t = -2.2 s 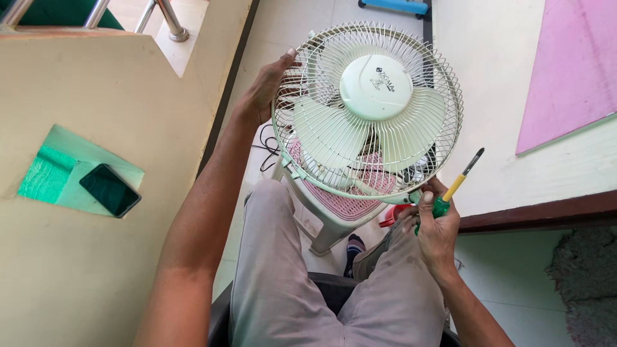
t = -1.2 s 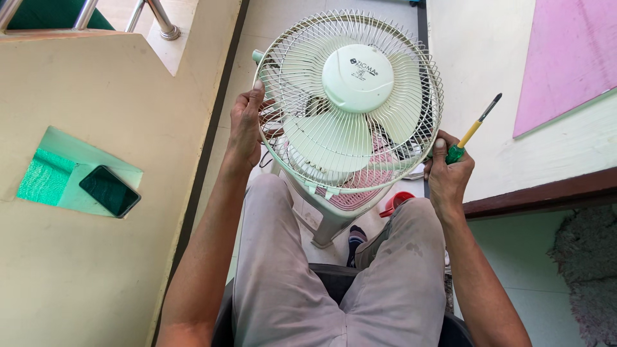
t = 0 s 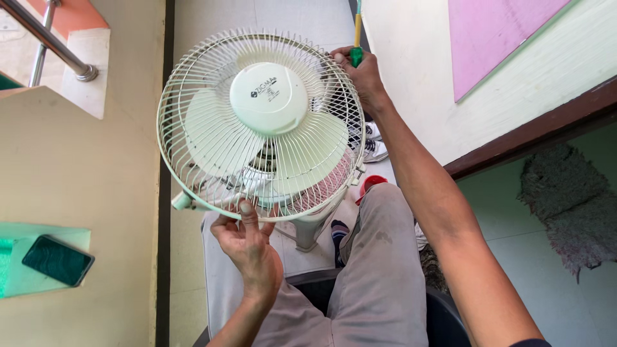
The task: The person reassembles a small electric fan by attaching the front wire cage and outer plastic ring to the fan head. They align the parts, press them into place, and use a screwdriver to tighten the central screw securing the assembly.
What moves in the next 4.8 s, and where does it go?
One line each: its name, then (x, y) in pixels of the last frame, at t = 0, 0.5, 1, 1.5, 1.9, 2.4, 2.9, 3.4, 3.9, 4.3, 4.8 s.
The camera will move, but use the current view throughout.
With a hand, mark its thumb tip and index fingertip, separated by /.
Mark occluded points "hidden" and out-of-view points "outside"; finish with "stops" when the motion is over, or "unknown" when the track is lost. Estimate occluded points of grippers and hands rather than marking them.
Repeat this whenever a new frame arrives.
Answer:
pale green electric fan with wire cage: (262, 123) (273, 119) (269, 129) (273, 125) (273, 124) (266, 122) (265, 126) (263, 127) (271, 121) (274, 112) (273, 120)
green screwdriver handle: (357, 58) (341, 36) (404, 122) (393, 138) (393, 137) (388, 138) (380, 140) (380, 137) (379, 133) (367, 172) (365, 200)
yellow-sleeved metal screwdriver shaft: (358, 23) (338, 3) (407, 83) (403, 98) (408, 98) (406, 99) (407, 114) (405, 112) (397, 104) (397, 135) (393, 162)
left hand: (245, 206)/(236, 206) (303, 214)/(283, 205) (310, 251)/(292, 249) (354, 169)/(360, 116) (363, 173)/(363, 112) (234, 59)/(213, 24) (178, 46)/(202, 61) (189, 57)/(194, 76) (223, 78)/(183, 52) (274, 162)/(259, 95) (276, 172)/(269, 106)
right hand: (334, 53)/(330, 54) (322, 35)/(317, 38) (386, 109)/(376, 126) (372, 130)/(370, 136) (368, 128)/(368, 137) (373, 123)/(370, 131) (371, 127)/(367, 129) (373, 122)/(367, 128) (376, 119)/(359, 124) (370, 149)/(360, 154) (347, 185)/(349, 180)

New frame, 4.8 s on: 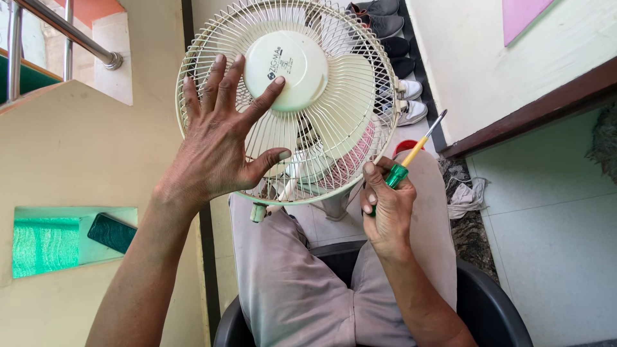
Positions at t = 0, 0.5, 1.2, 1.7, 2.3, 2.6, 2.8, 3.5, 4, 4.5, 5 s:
pale green electric fan with wire cage: (287, 99) (290, 99) (290, 99) (287, 105) (296, 108) (290, 111) (288, 110) (285, 109) (276, 101) (286, 103) (300, 96)
green screwdriver handle: (390, 183) (387, 182) (414, 152) (410, 147) (411, 145) (406, 140) (406, 138) (400, 135) (411, 159) (428, 173) (440, 185)
yellow-sleeved metal screwdriver shaft: (424, 140) (413, 141) (441, 103) (433, 100) (434, 99) (429, 98) (427, 98) (418, 94) (408, 114) (415, 124) (426, 128)
left hand: (291, 158)/(281, 85) (293, 161)/(285, 87) (179, 115)/(193, 109) (175, 101)/(186, 99) (164, 50)/(180, 70) outside/(268, 15) (272, 7)/(269, 18) outside (376, 73)/(375, 73) (375, 70)/(380, 69) (408, 51)/(381, 68)
right hand: (370, 167)/(374, 161) (371, 170)/(374, 162) (403, 131)/(401, 136) (398, 131)/(398, 127) (400, 129)/(398, 124) (396, 126)/(394, 124) (393, 127)/(393, 123) (388, 118)/(382, 116) (405, 154)/(415, 134) (418, 170)/(433, 146) (431, 177)/(438, 155)

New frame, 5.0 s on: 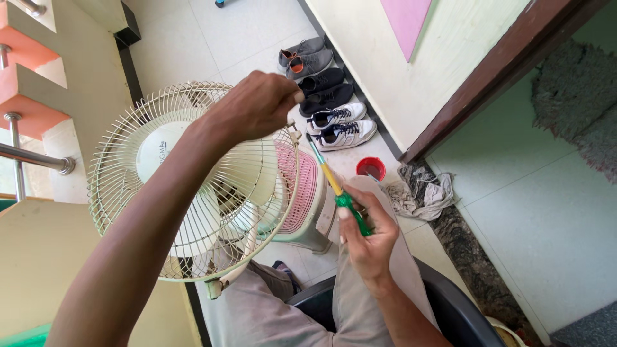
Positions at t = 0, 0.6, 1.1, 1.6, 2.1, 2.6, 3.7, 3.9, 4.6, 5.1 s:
pale green electric fan with wire cage: (193, 180) (193, 180) (193, 180) (193, 180) (193, 180) (193, 180) (193, 180) (193, 180) (193, 180) (174, 165)
green screwdriver handle: (353, 214) (315, 268) (331, 280) (341, 254) (330, 258) (324, 261) (317, 258) (319, 259) (349, 217) (334, 197)
yellow-sleeved metal screwdriver shaft: (324, 165) (287, 217) (224, 227) (274, 259) (273, 260) (282, 263) (288, 260) (291, 263) (306, 186) (308, 154)
left hand: (289, 99)/(276, 118) (285, 228)/(305, 225) (223, 237)/(239, 220) (240, 278)/(264, 252) (240, 282)/(256, 255) (252, 287)/(258, 264) (259, 282)/(255, 269) (269, 284)/(264, 271) (257, 174)/(261, 174) (272, 108)/(268, 107)
right hand: (342, 209)/(345, 185) (323, 263)/(298, 237) (321, 282)/(308, 254) (326, 266)/(321, 235) (315, 271)/(307, 242) (306, 273)/(300, 244) (301, 274)/(298, 244) (301, 273)/(298, 245) (331, 217)/(331, 201) (327, 196)/(332, 178)

